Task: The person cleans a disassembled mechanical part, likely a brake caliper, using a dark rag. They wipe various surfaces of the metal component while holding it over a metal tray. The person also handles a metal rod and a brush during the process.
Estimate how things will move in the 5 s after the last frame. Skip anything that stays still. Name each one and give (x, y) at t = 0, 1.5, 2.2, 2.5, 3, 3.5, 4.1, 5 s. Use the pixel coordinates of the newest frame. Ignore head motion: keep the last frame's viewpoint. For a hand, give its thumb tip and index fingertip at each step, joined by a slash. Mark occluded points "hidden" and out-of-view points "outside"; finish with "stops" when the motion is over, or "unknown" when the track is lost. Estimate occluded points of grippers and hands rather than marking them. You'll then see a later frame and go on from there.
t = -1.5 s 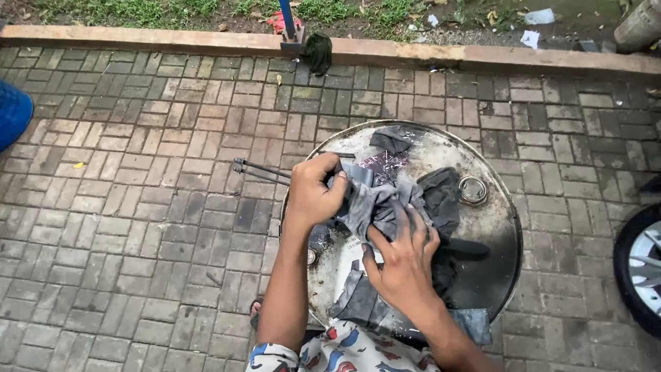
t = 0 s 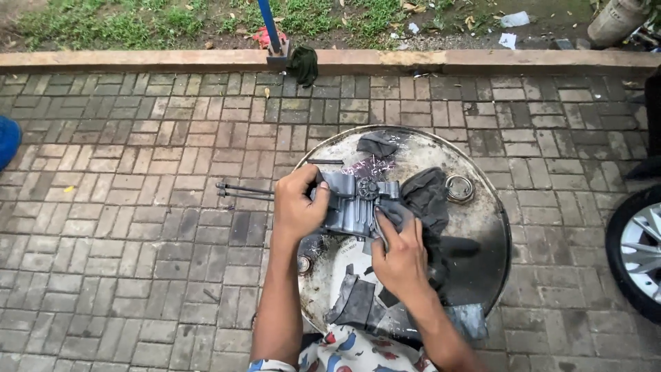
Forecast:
gray metal engine casing with long studs: (356, 204) (352, 214) (353, 216) (353, 217) (350, 209) (353, 204) stops
gray wiping rag: (395, 217) (393, 261) (382, 225) (382, 258) (381, 227) (387, 230) (418, 202) (401, 201)
left hand: (325, 185)/(317, 193) (313, 205)/(311, 213) (319, 204)/(310, 216) (317, 206)/(309, 216) (321, 193)/(314, 202) (325, 187)/(317, 197) (324, 185)/(316, 194) (327, 180)/(318, 189)
right hand: (380, 238)/(377, 214) (388, 260)/(381, 266) (376, 240)/(373, 224) (378, 261)/(371, 255) (377, 232)/(376, 216) (378, 240)/(373, 226) (424, 194)/(425, 183) (395, 191)/(396, 187)

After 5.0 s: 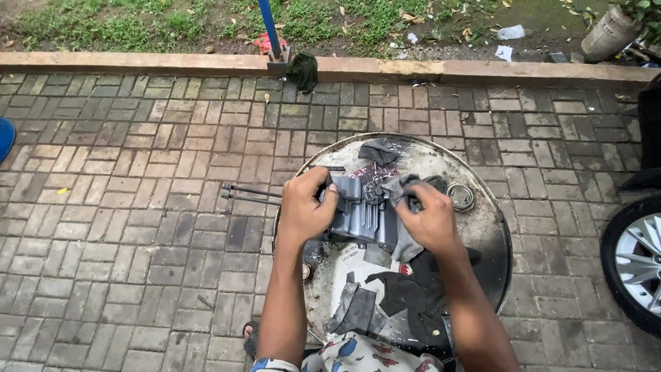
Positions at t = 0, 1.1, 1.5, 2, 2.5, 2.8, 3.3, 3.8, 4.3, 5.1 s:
gray metal engine casing with long studs: (362, 211) (367, 207) (365, 207) (354, 201) (354, 199) (353, 200) (357, 202) stops
gray wiping rag: (405, 210) (409, 194) (401, 209) (376, 211) (379, 212) (369, 215) (367, 244) (362, 218) (359, 252) (392, 229)
left hand: (334, 188)/(324, 196) (344, 173)/(335, 181) (341, 177)/(332, 185) (339, 179)/(330, 188) (340, 178)/(331, 186) (340, 178)/(330, 186) (339, 179)/(329, 187) (339, 175)/(331, 183) (335, 179)/(324, 187) (341, 165)/(334, 172)
right hand: (400, 200)/(401, 196) (398, 208)/(397, 205) (390, 224)/(387, 218) (362, 223)/(355, 216) (357, 233)/(352, 231) (360, 220)/(354, 216) (360, 237)/(356, 231) (363, 222)/(368, 216) (373, 238)/(374, 232) (401, 237)/(402, 235)

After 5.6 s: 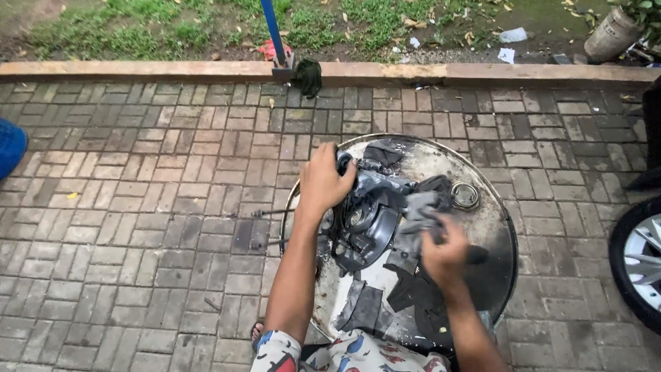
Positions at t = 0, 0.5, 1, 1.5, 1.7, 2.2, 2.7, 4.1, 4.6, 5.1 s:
gray metal engine casing with long studs: (369, 214) (373, 202) (375, 188) (368, 195) (371, 197) (377, 202) (372, 199) (365, 207) (368, 199) (368, 205)
gray wiping rag: (421, 217) (414, 239) (414, 239) (429, 215) (477, 199) (508, 177) (440, 189) (445, 199) (379, 204) (379, 216)
left hand: (354, 165)/(338, 155) (363, 144)/(357, 131) (342, 165)/(322, 143) (265, 173)/(268, 151) (275, 174)/(275, 153) (300, 170)/(308, 169) (287, 176)/(298, 173) (309, 177)/(316, 170) (318, 174)/(327, 172) (309, 178)/(319, 172)
right hand: (420, 228)/(426, 212) (378, 251)/(375, 238) (380, 246)/(377, 237) (440, 218)/(447, 202) (491, 209)/(496, 182) (520, 183)/(525, 177) (439, 199)/(436, 187) (437, 212)/(459, 203) (373, 224)/(370, 210) (376, 236)/(372, 224)

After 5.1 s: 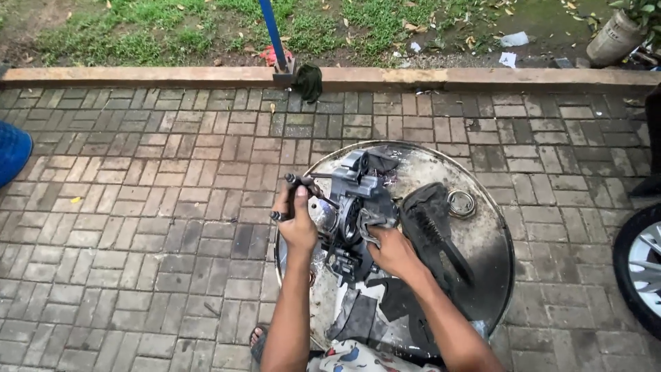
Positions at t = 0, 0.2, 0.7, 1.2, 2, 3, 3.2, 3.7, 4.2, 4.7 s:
gray wiping rag: (374, 223) (373, 224) (373, 226) (362, 222) (359, 221) (363, 216) (366, 215) (366, 213) (368, 218) (357, 221)
left hand: (299, 188)/(309, 182) (299, 187)/(309, 182) (297, 190)/(306, 186) (292, 191)/(301, 183) (285, 194)/(295, 187) (296, 189)/(306, 185) (300, 188)/(309, 184) (293, 190)/(303, 185) (310, 185)/(321, 184) (312, 185)/(320, 182)
right hand: (370, 244)/(367, 232) (371, 245)/(366, 228) (369, 243)/(366, 226) (364, 247)/(356, 227) (361, 248)/(355, 233) (358, 215)/(360, 212) (357, 212)/(360, 211) (357, 217)/(361, 221) (358, 226)/(362, 232) (354, 246)/(349, 226)

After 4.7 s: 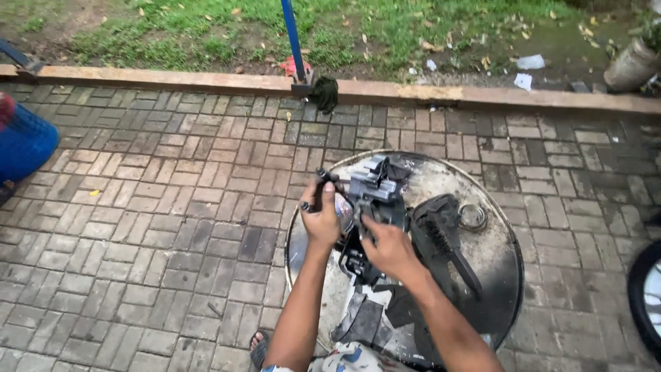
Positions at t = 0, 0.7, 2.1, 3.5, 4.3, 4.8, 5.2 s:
gray wiping rag: (368, 221) (365, 226) (361, 234) (386, 229) (368, 227) (375, 222) (363, 229)
left hand: (327, 182)/(335, 180) (330, 181)/(339, 178) (332, 181)/(341, 176) (327, 184)/(336, 178) (317, 187)/(325, 182) (335, 185)/(342, 178) (315, 187)/(325, 180)
right hand: (363, 245)/(359, 226) (366, 247)/(359, 229) (358, 249)/(345, 234) (402, 219)/(395, 214) (366, 256)/(361, 245) (368, 241)/(369, 234) (362, 255)/(362, 237)

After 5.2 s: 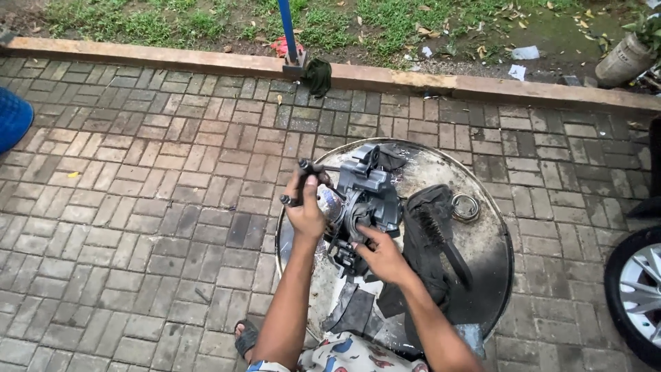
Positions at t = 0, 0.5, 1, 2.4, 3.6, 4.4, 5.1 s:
gray wiping rag: (358, 220) (365, 238) (362, 241) (349, 244) (353, 240) (377, 257) (366, 252)
left hand: (311, 176)/(321, 169) (283, 184)/(291, 176) (309, 176)/(318, 169) (311, 176)/(319, 168) (318, 177)/(325, 168) (329, 176)/(336, 166) (335, 173)/(340, 162)
right hand: (356, 246)/(357, 228) (366, 258)/(361, 251) (365, 250)/(363, 240) (335, 250)/(338, 246) (351, 244)/(345, 241) (372, 271)/(369, 257) (355, 262)/(362, 267)

